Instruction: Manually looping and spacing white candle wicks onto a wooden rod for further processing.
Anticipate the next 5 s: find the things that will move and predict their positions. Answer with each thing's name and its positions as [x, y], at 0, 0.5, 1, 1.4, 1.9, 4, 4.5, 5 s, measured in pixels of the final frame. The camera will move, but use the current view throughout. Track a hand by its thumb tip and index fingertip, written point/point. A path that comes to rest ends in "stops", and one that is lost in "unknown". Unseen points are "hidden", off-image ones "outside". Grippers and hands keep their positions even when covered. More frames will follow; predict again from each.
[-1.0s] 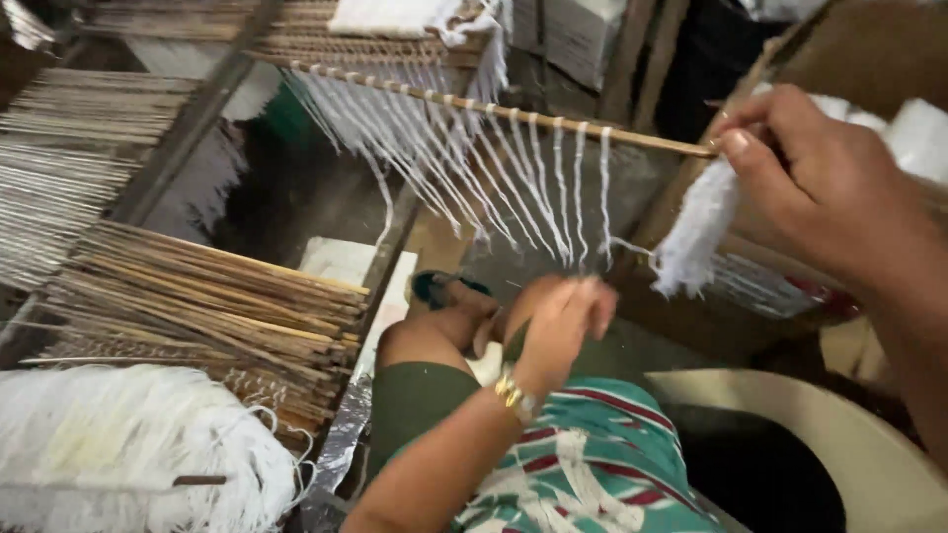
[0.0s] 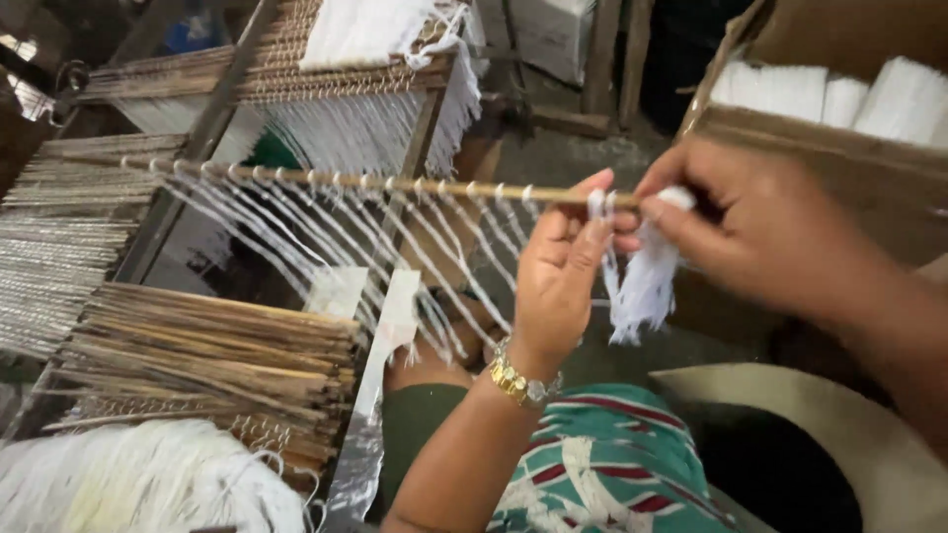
wooden rod with looped white wicks: [363, 182] [250, 210] [130, 233] [73, 213] [79, 169] hidden [319, 109] [326, 103]
small bundle of white wicks: [649, 269] [701, 282] [564, 387] [569, 376] stops
left hand: [600, 224]/[605, 176] [290, 205]/[316, 205] [194, 232]/[224, 229] [303, 198]/[346, 176] [420, 203]/[436, 185] [497, 347]/[506, 355] [514, 350]/[519, 357] [516, 356]/[522, 363]
right hand: [650, 212]/[646, 208] [796, 208]/[794, 201] [506, 384]/[516, 382] [452, 116]/[433, 116] [430, 147]/[450, 138] unknown

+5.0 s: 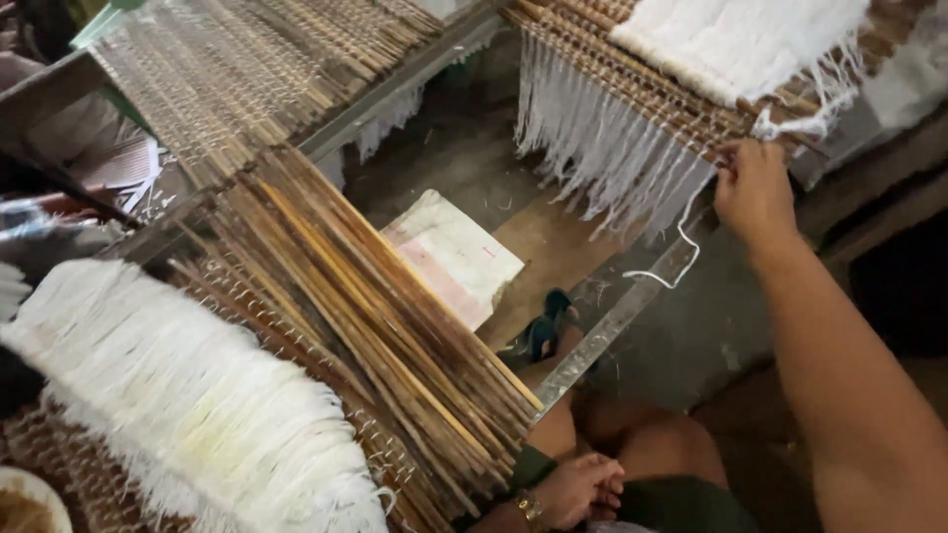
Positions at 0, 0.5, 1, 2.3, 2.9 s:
wooden rod with looped white wicks: [622, 92] [647, 96] [656, 99] hidden hidden
left hand: [617, 458]/[619, 470] [589, 455]/[599, 462] outside [573, 518]/[605, 488] [591, 527]/[591, 511]
right hand: [727, 169]/[720, 149] [725, 182]/[726, 176] [650, 269]/[657, 285] [761, 477]/[743, 425] [607, 427]/[597, 403]

